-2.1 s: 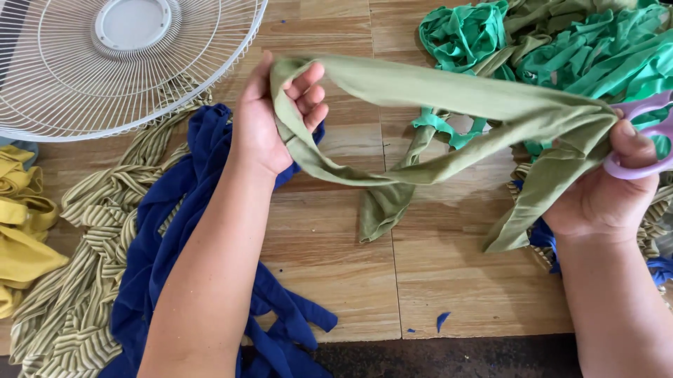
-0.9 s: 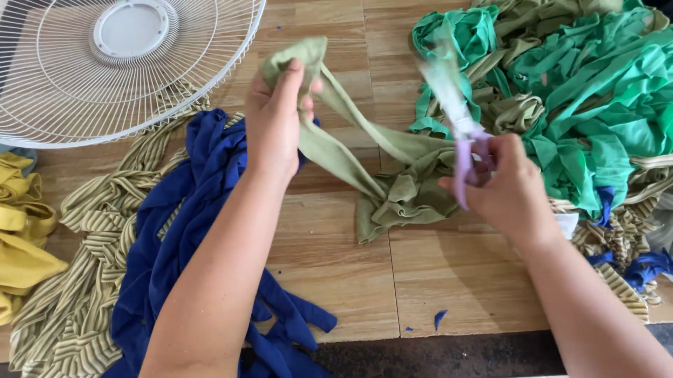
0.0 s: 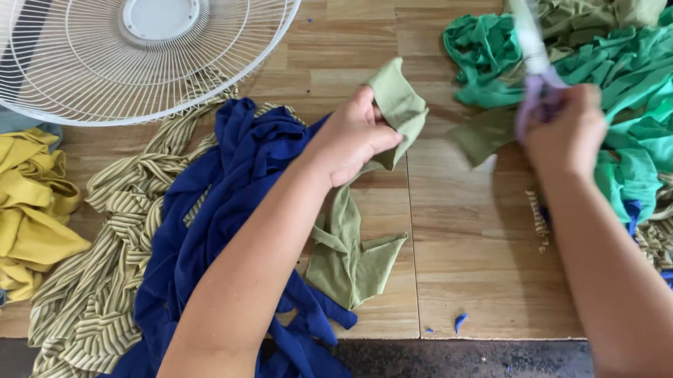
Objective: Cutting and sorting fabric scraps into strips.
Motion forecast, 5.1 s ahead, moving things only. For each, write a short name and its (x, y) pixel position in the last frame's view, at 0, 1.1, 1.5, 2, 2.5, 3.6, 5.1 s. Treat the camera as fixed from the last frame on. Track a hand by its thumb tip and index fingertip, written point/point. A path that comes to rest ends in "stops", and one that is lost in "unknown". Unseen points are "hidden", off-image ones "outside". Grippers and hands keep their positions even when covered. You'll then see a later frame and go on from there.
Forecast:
purple-handled scissors: (536, 71) (580, 138) (550, 137) (538, 153) (563, 150) (544, 142) (424, 196)
long olive green fabric strip: (368, 178) (433, 190) (433, 193) (437, 197) (430, 197) (400, 200) (394, 173)
dark olive fabric scrap: (486, 134) (506, 128) stops
left hand: (395, 138)/(402, 95) (462, 179)/(464, 151) (457, 170)/(439, 149) (470, 179)/(450, 164) (482, 212)/(473, 140) (447, 157)/(444, 157) (393, 95)/(391, 104)
right hand: (531, 96)/(553, 104) (494, 193)/(515, 166) (487, 187)/(501, 170) (476, 195)/(497, 175) (488, 193)/(506, 174) (477, 191)/(493, 175) (420, 238)/(416, 231)

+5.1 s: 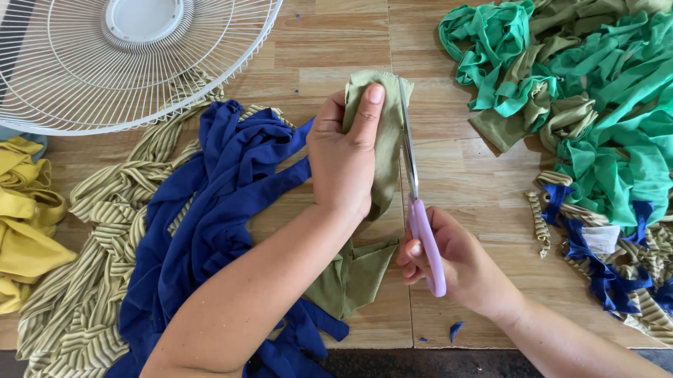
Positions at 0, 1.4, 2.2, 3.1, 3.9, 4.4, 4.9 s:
purple-handled scissors: (415, 200) (553, 143) (546, 131) (419, 198) (427, 198) (436, 196) (437, 200)
long olive green fabric strip: (379, 178) (421, 225) (399, 203) (373, 176) (376, 177) (376, 185) (362, 181)
left hand: (374, 95)/(375, 104) (449, 239)/(449, 220) (436, 166)/(442, 160) (370, 85)/(376, 97) (369, 81)/(376, 98) (396, 96)/(399, 114) (389, 94)/(387, 111)
right hand: (410, 245)/(407, 237) (481, 191)/(498, 176) (485, 191)/(488, 175) (422, 247)/(411, 239) (419, 244)/(425, 248) (432, 237)/(429, 244) (434, 243)/(437, 245)

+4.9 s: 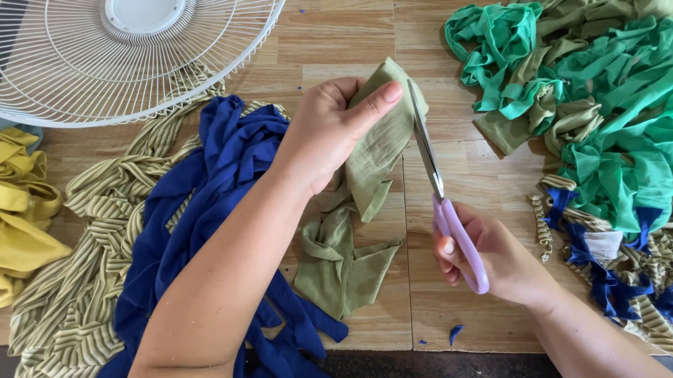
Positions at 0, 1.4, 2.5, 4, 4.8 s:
purple-handled scissors: (441, 200) (461, 203) (470, 218) (465, 233) (518, 161)
long olive green fabric strip: (366, 178) (354, 191) (345, 210) (348, 229) (397, 206)
left hand: (396, 90)/(394, 109) (393, 115)/(386, 127) (385, 179)/(379, 169) (388, 217)/(383, 210) (444, 176)/(461, 145)
right hand: (437, 243)/(439, 245) (462, 250)/(477, 248) (478, 265)/(489, 254) (482, 280)/(489, 263) (461, 228)/(452, 176)

